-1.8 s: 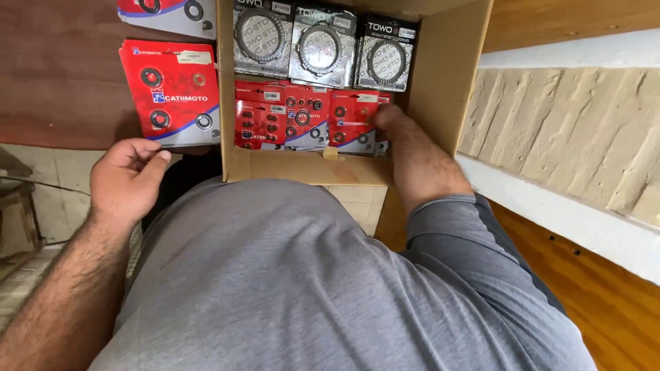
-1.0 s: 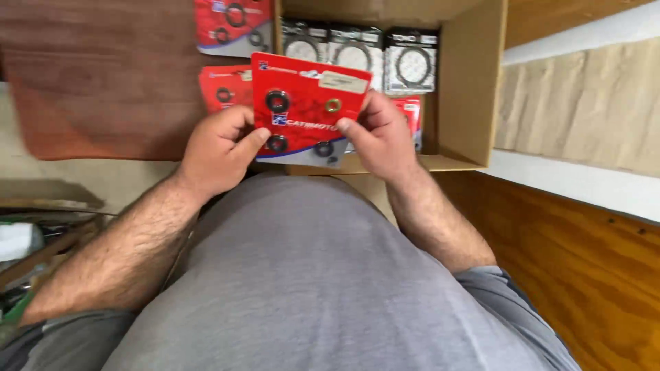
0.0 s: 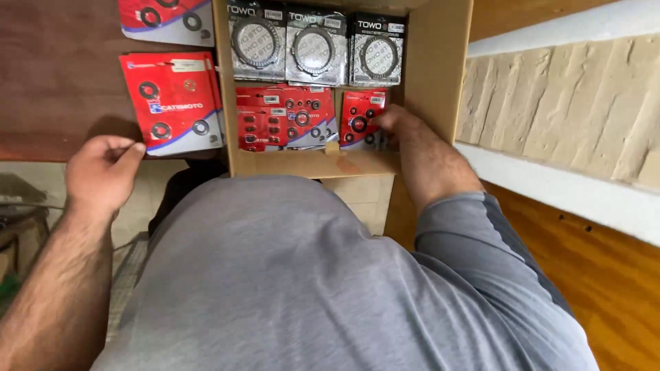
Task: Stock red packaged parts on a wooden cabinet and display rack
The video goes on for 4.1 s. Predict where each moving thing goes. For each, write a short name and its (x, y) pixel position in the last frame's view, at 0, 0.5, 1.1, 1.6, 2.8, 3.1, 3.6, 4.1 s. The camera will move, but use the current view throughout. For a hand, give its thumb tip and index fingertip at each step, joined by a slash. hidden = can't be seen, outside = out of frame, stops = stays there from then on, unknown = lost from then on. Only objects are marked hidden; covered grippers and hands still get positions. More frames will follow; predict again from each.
red five-ring seal pack: (363, 120) (364, 114) (325, 120) (73, 128) (75, 105) stops
red five-ring seal pack: hidden hidden hidden (364, 122) (364, 122) (362, 118) (366, 128) (245, 159)
left hand: (138, 145)/(136, 147) (175, 188)/(170, 186) (195, 174)/(192, 144) (46, 148)/(48, 142) (89, 147)/(82, 151) (136, 182)/(130, 184) (174, 178)/(167, 172) (169, 210)/(159, 163)
right hand: (368, 122)/(377, 119) (372, 116)/(374, 117) (356, 123)/(354, 104) (224, 183)/(223, 165) (368, 123)/(378, 103) (367, 133)/(376, 96) (384, 118)/(380, 122) (302, 145)/(306, 137)

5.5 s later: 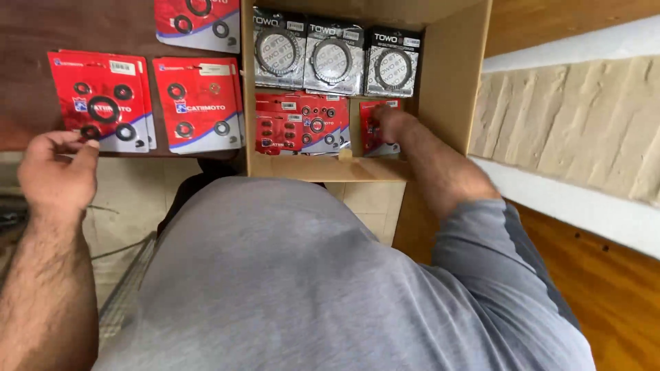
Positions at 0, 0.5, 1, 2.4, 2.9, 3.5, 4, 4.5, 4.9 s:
red five-ring seal pack: (381, 128) (377, 131) (382, 139) (109, 105) (93, 107) stops
small red valve seal pack: (278, 132) (278, 132) (278, 132) (278, 132) (289, 125) (245, 126) (41, 76) outside outside
left hand: (90, 140)/(79, 138) (162, 199)/(155, 195) (180, 185)/(173, 176) (75, 112)/(55, 102) (85, 180)/(73, 174) (144, 169)/(138, 122) (3, 102)/(0, 95) outside outside
right hand: (375, 133)/(375, 119) (381, 134)/(375, 108) (390, 114)/(395, 130) (296, 132)/(296, 124) (300, 120)/(307, 119) (308, 116)/(311, 113) (207, 153)/(201, 134) (262, 169)/(263, 165) (263, 186)/(266, 183)

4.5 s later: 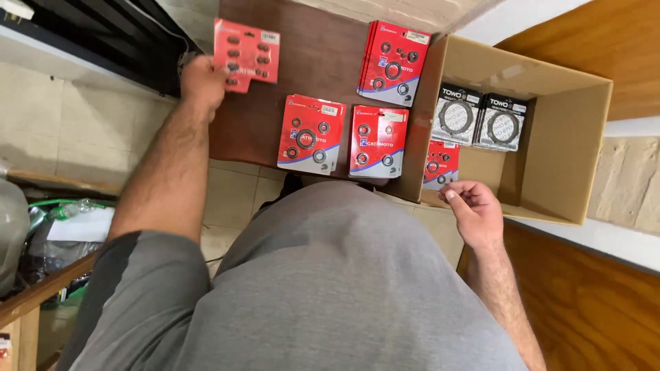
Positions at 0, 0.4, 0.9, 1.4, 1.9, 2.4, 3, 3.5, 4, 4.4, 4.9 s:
small red valve seal pack: (246, 55) (253, 23) (240, 24) hidden hidden hidden (254, 17) stops
red pack with five small seal clusters: hidden hidden (431, 155) (410, 161) (416, 162) (488, 138) (235, 104) (236, 109) (226, 102) stops
red assorted oil seal pack: hidden hidden hidden hidden hidden hidden hidden hidden (427, 164) (403, 164) (463, 155)
left hand: (225, 72)/(229, 66) (230, 31)/(231, 27) (222, 28)/(204, 30) (347, 183)/(342, 179) (366, 198)/(360, 189) (415, 171)/(416, 138) (221, 119)/(221, 118) (221, 122)/(207, 112) (285, 149)/(280, 139) (371, 201)/(368, 187) (416, 194)/(415, 176)
right hand: (449, 192)/(450, 189) (448, 206)/(451, 204) (472, 194)/(476, 196) (423, 160)/(421, 139) (429, 152)/(428, 149) (544, 133)/(550, 135) (417, 196)/(416, 183) (442, 195)/(442, 190) (439, 170)/(433, 151) (411, 160)/(410, 148) (489, 132)/(484, 132)

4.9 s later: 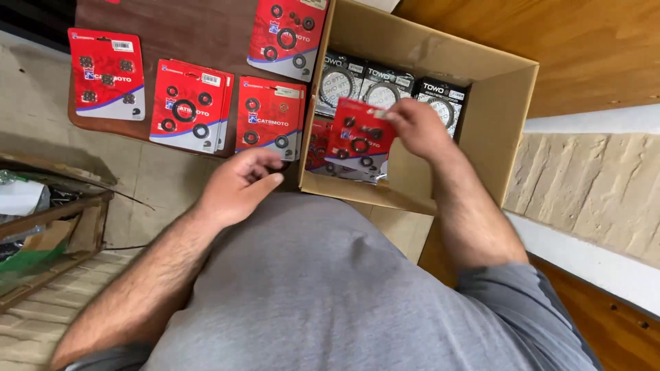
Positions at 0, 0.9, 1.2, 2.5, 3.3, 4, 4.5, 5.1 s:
red assorted oil seal pack: (360, 139) (206, 6) (216, 9) (222, 19) (222, 19) hidden hidden hidden
red assorted oil seal pack: (320, 144) hidden hidden (326, 150) (354, 134) (210, 7) (207, 6) (215, 29)
left hand: (278, 178)/(280, 157) (196, 25)/(196, 24) (208, 29)/(199, 21) (307, 172)/(311, 157) (308, 160)/(311, 153) (179, 29)/(182, 29) (180, 29)/(160, 28) (256, 172)/(260, 155)
right hand: (389, 115)/(387, 115) (301, 186)/(303, 174) (319, 201)/(322, 191) (340, 144)/(341, 132) (399, 122)/(398, 124) (323, 193)/(324, 182) (349, 181)/(352, 184) (372, 152)/(369, 148)

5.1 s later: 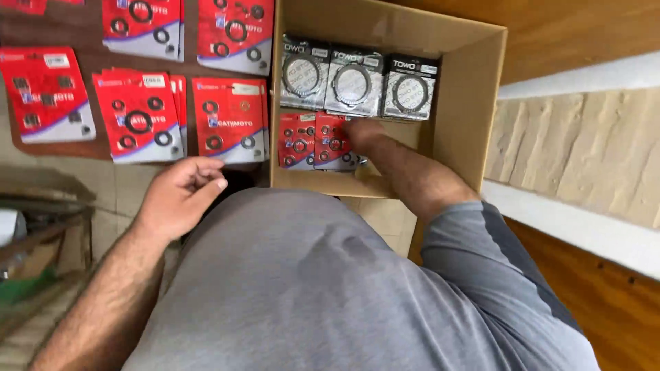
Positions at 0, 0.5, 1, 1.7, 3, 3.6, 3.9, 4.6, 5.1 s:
red assorted oil seal pack: (336, 142) (336, 142) (337, 144) (344, 121) (145, 4) (136, 26) stops
red assorted oil seal pack: hidden hidden hidden (341, 145) (341, 145) (341, 145) (341, 145) (362, 113) (280, 142)
left hand: (220, 183)/(221, 164) (251, 205)/(249, 188) (299, 181)/(298, 164) (290, 178)/(281, 150) (130, 22)/(110, 22) (178, 150)/(174, 142) (216, 181)/(210, 172) (254, 179)/(247, 162) (237, 166)/(240, 173)
right hand: (349, 140)/(345, 136) (348, 140)/(349, 130) (354, 143)/(355, 124) (375, 113)/(382, 110) (323, 213)/(326, 211) (358, 134)/(368, 122) (358, 128)/(358, 130) (388, 115)/(392, 107) (338, 146)/(343, 138)

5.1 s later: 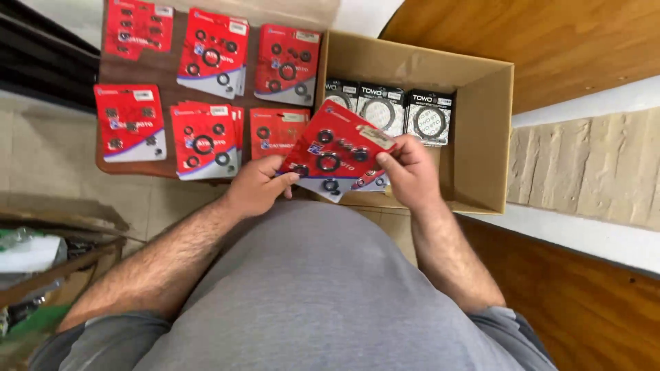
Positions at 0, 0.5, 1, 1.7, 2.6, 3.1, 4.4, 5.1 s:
red assorted oil seal pack: (336, 150) (285, 62) (287, 63) (292, 75) stops
red assorted oil seal pack: (369, 167) (369, 167) (369, 167) (369, 167) (369, 167) (366, 165) (406, 127) (260, 123)
left hand: (296, 173)/(297, 180) (264, 83)/(263, 88) (272, 88)/(248, 90) (295, 202)/(291, 190) (321, 195)/(319, 184) (322, 201)/(319, 189) (330, 181)/(326, 167) (241, 154)/(238, 158)
right hand: (382, 156)/(386, 149) (359, 210)/(363, 197) (382, 178)/(386, 175) (381, 151)/(380, 156) (387, 154)/(388, 161) (373, 153)/(382, 157) (438, 125)/(442, 122) (347, 184)/(350, 172)

